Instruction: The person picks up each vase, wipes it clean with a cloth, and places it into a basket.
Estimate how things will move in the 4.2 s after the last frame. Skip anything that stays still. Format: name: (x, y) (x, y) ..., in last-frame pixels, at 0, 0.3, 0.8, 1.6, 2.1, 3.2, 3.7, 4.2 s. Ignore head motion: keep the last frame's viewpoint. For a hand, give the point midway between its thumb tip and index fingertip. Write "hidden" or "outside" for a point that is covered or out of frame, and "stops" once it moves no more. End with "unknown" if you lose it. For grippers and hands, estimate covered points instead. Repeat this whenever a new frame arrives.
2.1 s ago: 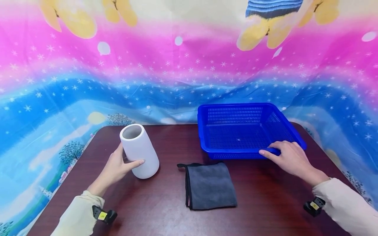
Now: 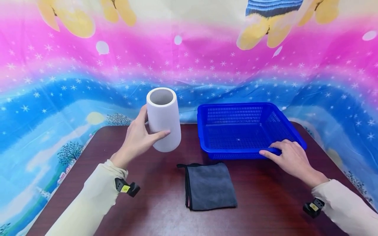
white ceramic vase: (164, 120) (174, 112) (195, 106) (225, 109) (238, 120) (239, 135) (239, 135) (242, 137)
left hand: (164, 118) (175, 109) (196, 102) (229, 104) (244, 116) (250, 133) (249, 135) (250, 137)

